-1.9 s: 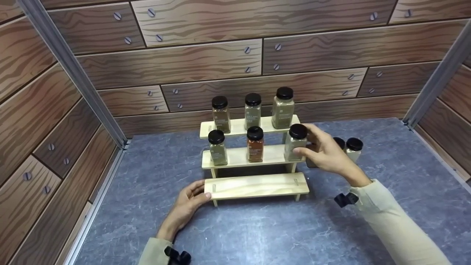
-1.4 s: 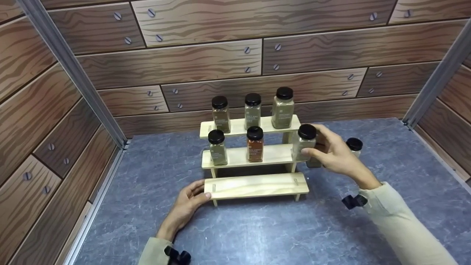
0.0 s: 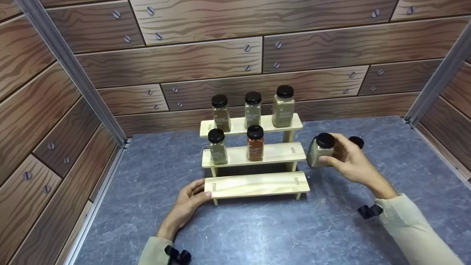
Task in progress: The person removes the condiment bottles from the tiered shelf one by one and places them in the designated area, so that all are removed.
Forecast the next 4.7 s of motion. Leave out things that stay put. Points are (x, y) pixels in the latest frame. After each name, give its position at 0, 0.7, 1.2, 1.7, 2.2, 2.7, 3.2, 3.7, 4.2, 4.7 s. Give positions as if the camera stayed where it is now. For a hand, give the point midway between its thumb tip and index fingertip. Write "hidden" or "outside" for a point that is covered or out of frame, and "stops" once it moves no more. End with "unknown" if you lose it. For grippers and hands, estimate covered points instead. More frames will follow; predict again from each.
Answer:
gray spice bottle with black cap: (321, 151) (323, 160) (323, 165) stops
right hand: (324, 152) (326, 162) (326, 166) (325, 166) (325, 167) (326, 163) (322, 154) (303, 149) (287, 149) (273, 149)

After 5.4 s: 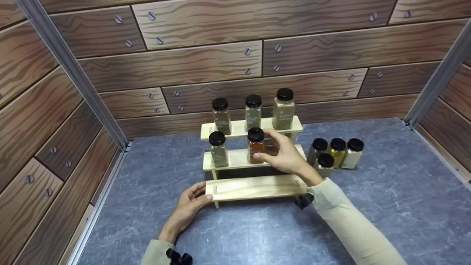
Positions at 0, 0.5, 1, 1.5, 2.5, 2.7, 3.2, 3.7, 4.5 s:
red spice bottle with black cap: (256, 146) (256, 146) (262, 146) (275, 147) (311, 145) (320, 144) (333, 146) (342, 147) (349, 152)
right hand: (261, 149) (259, 149) (265, 150) (277, 152) (313, 149) (320, 149) (334, 149) (343, 151) (351, 155)

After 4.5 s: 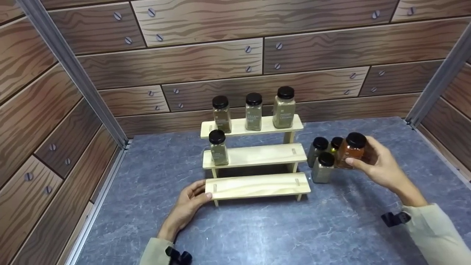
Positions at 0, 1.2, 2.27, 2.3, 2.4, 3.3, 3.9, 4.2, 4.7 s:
red spice bottle with black cap: (350, 151) (342, 167) stops
right hand: (352, 154) (343, 166) (342, 167) (342, 167) (344, 166) (329, 146) (291, 146) (275, 145) (253, 147)

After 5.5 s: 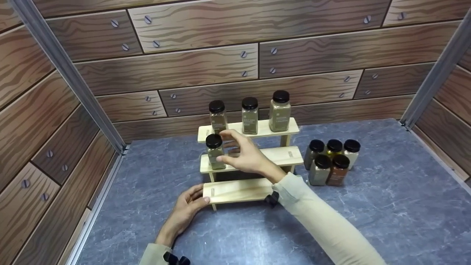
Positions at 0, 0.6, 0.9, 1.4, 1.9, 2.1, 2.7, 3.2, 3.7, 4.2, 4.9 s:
green herb bottle with black cap: (216, 152) (216, 152) (215, 152) (216, 150) (227, 151) (233, 151) (261, 148) (281, 144) (305, 140) (325, 139) (350, 138)
right hand: (225, 150) (220, 152) (220, 153) (219, 152) (230, 153) (236, 153) (263, 149) (284, 145) (307, 141) (327, 141) (352, 140)

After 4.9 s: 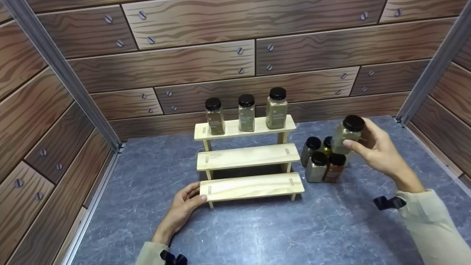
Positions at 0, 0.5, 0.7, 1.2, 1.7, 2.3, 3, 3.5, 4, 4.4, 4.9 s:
green herb bottle with black cap: (347, 135) (358, 141) (361, 143) (362, 149) (358, 158) (354, 166) stops
right hand: (348, 137) (359, 142) (361, 145) (363, 150) (359, 159) (355, 166) (353, 168) (353, 163) (356, 152) (347, 141) (324, 128)

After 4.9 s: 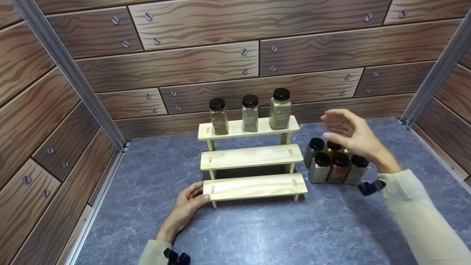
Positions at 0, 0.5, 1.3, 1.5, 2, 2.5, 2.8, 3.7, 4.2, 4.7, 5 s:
large olive-tan spice bottle with black cap: (280, 109) (280, 109) (280, 109) (280, 109) (280, 110) (279, 110) (279, 109) (293, 115) (305, 122) (317, 132) (323, 140)
right hand: (328, 129) (309, 123) (297, 118) (293, 117) (286, 115) (281, 114) (281, 114) (295, 120) (306, 126) (317, 136) (324, 144)

